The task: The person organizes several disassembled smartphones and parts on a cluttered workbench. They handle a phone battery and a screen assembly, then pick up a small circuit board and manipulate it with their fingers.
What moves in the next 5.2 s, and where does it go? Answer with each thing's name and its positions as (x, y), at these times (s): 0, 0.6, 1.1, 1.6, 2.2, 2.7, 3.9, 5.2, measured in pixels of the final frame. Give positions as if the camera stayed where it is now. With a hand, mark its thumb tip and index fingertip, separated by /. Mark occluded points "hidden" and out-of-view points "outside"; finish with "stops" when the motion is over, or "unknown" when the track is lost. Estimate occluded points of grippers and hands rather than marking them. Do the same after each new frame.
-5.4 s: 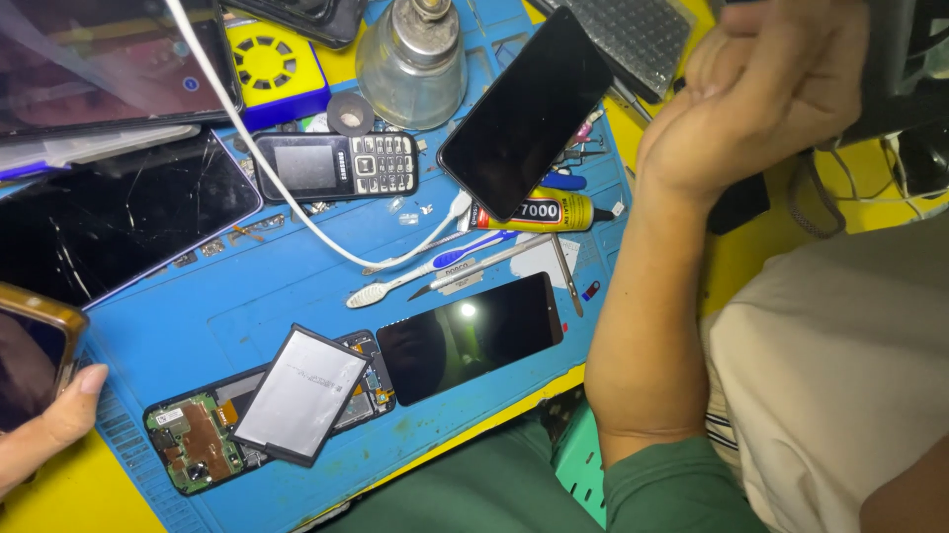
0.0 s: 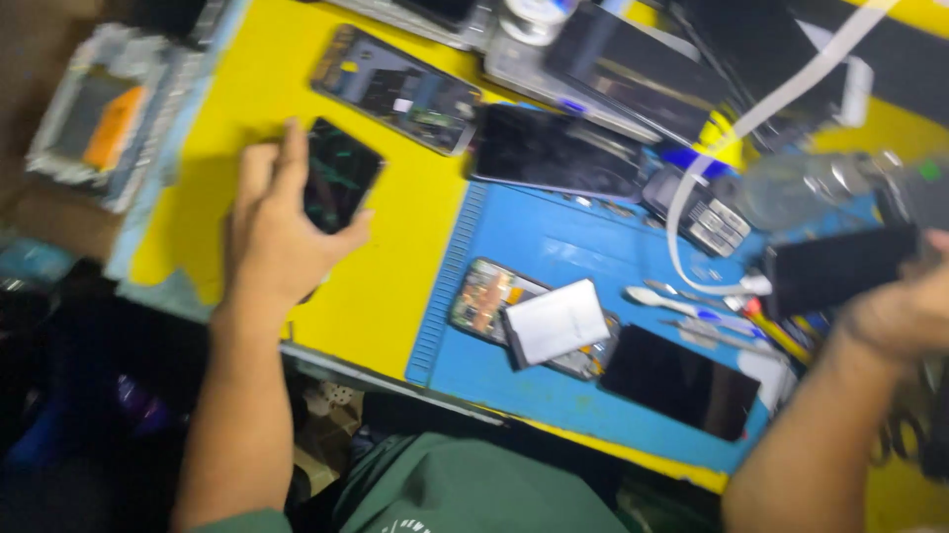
smartphone in brown case with rubber band: (329, 185) (312, 233) stops
left hand: (365, 214)/(294, 122) (477, 202)/(466, 133) (584, 215)/(581, 211) (558, 196)/(556, 209) (584, 212)/(585, 217) (589, 217)/(587, 222) (590, 214)/(589, 222) (582, 217)/(579, 219)
right hand: (925, 262)/(927, 238) outside/(929, 242) unknown

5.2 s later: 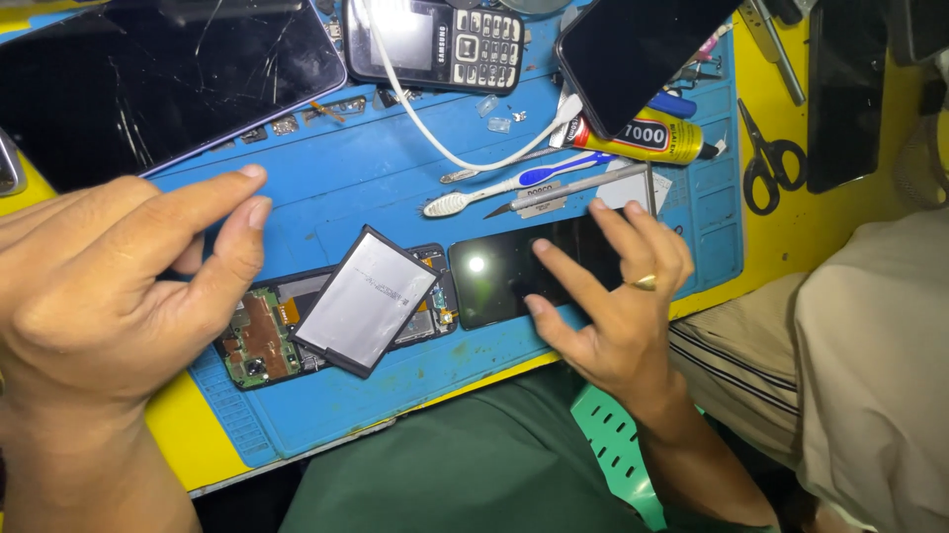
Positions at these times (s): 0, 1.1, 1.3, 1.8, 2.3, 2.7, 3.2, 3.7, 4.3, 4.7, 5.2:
right hand: (526, 295)/(532, 249) (589, 310)/(584, 311) (583, 299)/(591, 303) (472, 354)/(481, 323) (607, 275)/(605, 271) (520, 318)/(525, 279) (524, 317)/(525, 279) (616, 273)/(617, 242) (481, 333)/(487, 279) (616, 267)/(620, 238) (626, 273)/(638, 246)

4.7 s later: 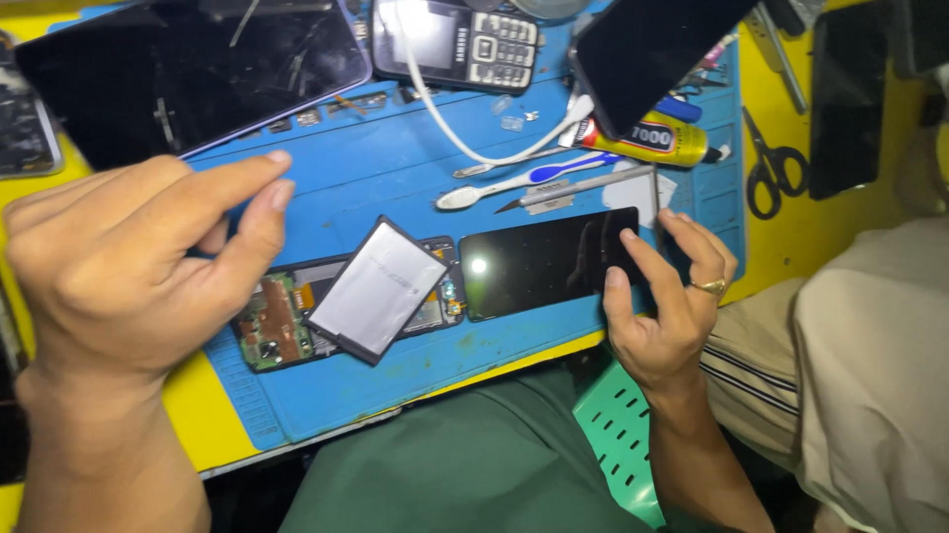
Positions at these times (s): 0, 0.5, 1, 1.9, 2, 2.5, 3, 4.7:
left hand: (268, 161)/(277, 174) (273, 168)/(275, 169) (235, 223)/(232, 239) (250, 319)/(261, 349) (257, 323)/(267, 351) (261, 319)/(272, 343) (254, 318)/(267, 341) outside
right hand: (620, 266)/(624, 239) (629, 274)/(641, 247) (611, 297)/(621, 269) (611, 300)/(620, 270) (609, 299)/(615, 271) (629, 296)/(628, 272) (628, 292)/(628, 271) (392, 339)/(286, 298)

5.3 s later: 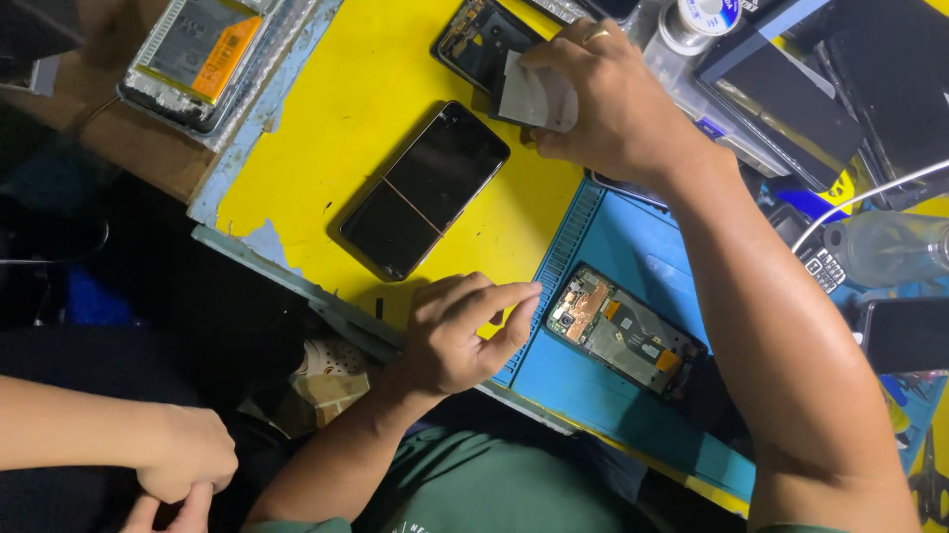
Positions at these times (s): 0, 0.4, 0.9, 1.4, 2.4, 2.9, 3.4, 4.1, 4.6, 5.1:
silver phone battery: (534, 93) (535, 99) (537, 107) (537, 107) (537, 107) (537, 107) (537, 107) (537, 107) (553, 98) (540, 45)
black screen assembly with flex cable: (719, 407) (719, 407) (719, 407) (739, 423) (752, 429) (866, 457) outside outside outside outside
left hand: (534, 297)/(536, 285) (494, 402)/(497, 430) (625, 310)/(603, 337) (593, 307)/(584, 330) (604, 293)/(586, 320) (677, 267)/(662, 275) (675, 257)/(675, 263) (629, 140)/(640, 142) (532, 138)/(564, 69) (533, 104)/outside

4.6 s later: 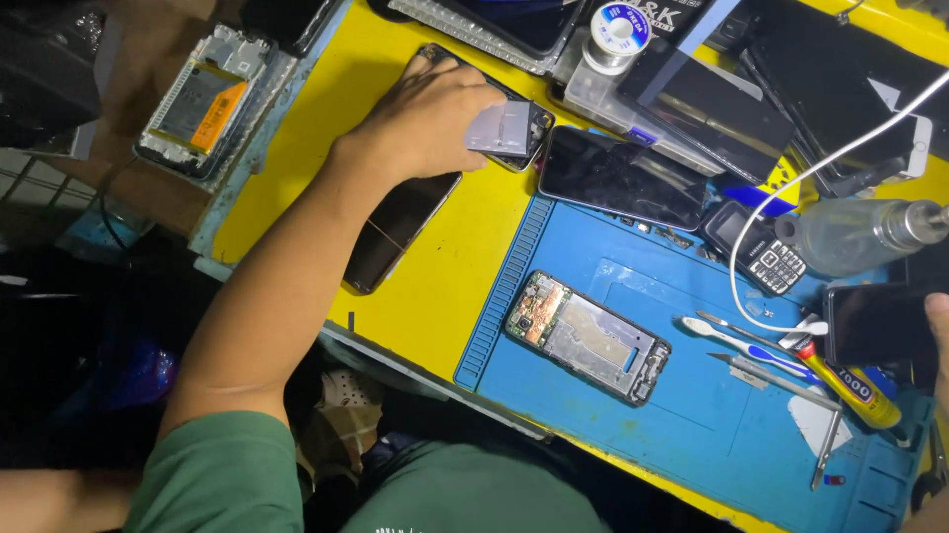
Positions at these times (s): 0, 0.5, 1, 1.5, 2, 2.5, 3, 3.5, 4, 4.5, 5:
silver phone battery: (497, 127) (468, 83) (446, 88) (451, 100) (439, 101) stops
small green circuit board: hidden (499, 139) (502, 141) (512, 130) (623, 223) (700, 302) (737, 313) (675, 364) (675, 362) (704, 375) (676, 364)
left hand: (478, 163)/(501, 101) (463, 133)/(471, 29) (437, 133)/(445, 45) (438, 139)/(452, 56) (625, 218)/(628, 212) (697, 289)/(695, 298) (609, 395)/(664, 328) (602, 388)/(666, 321) (600, 403)/(669, 329) (659, 346)/(650, 359) (654, 340)/(650, 348)

